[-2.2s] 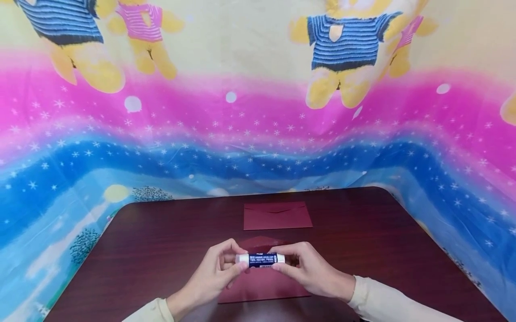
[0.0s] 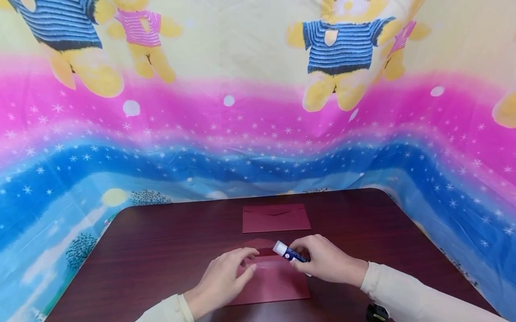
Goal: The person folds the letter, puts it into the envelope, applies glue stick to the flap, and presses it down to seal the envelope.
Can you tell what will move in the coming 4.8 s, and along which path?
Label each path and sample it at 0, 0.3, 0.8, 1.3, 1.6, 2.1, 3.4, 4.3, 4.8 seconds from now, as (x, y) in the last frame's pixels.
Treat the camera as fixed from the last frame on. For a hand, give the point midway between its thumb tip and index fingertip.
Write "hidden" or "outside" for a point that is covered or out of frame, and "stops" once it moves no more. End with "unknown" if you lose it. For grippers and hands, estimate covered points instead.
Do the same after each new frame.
blue and white glue stick: (293, 258) (304, 253) (323, 241) (334, 238) (341, 237) (355, 234) (365, 237) stops
left hand: (261, 261) (262, 262) (261, 265) (262, 268) (263, 269) (263, 272) (265, 277) stops
right hand: (291, 260) (301, 255) (321, 244) (334, 240) (341, 238) (356, 237) (367, 239) stops

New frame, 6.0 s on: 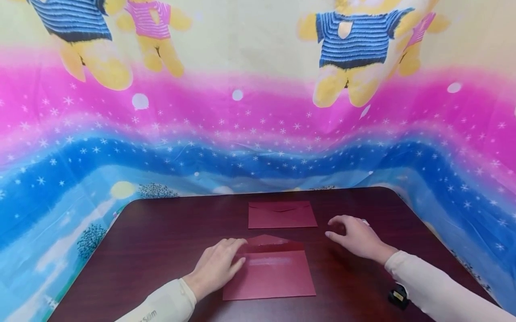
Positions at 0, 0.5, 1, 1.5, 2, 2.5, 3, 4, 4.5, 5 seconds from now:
left hand: (249, 251) (244, 250) (245, 252) (249, 256) (249, 264) (256, 265) (288, 281) (250, 280) (244, 282) (244, 280)
right hand: (331, 230) (309, 246) (296, 251) (293, 257) (292, 262) (293, 264) (292, 264) (294, 266) (284, 270) (250, 284)

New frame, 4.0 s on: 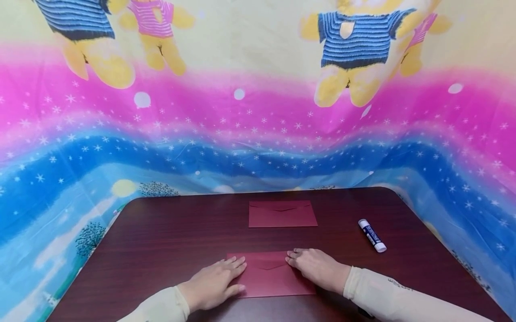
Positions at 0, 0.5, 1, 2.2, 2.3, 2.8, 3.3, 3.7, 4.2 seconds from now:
red envelope: (268, 273) (268, 274) (268, 273) (269, 273) (269, 272) (269, 273) (268, 272) (268, 272) (259, 268)
left hand: (250, 279) (244, 281) (244, 279) (245, 277) (245, 277) (245, 274) (251, 289) (250, 301) (242, 295)
right hand: (294, 265) (285, 269) (250, 282) (300, 276) (300, 276) (299, 273) (297, 289) (296, 298) (285, 293)

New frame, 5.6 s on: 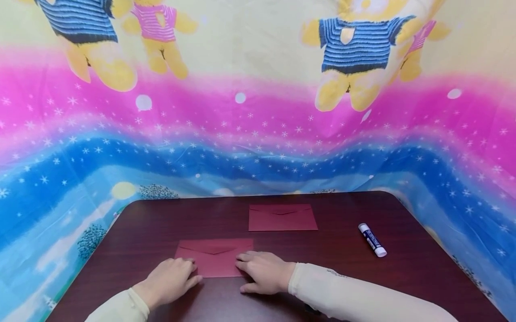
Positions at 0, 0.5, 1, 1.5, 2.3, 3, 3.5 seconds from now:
red envelope: (214, 258) (208, 245) (209, 232) (213, 225) (214, 219) stops
left hand: (198, 281) (193, 268) (199, 248) (200, 240) (204, 234) (209, 227) (224, 229)
right hand: (239, 279) (231, 265) (232, 250) (231, 242) unknown

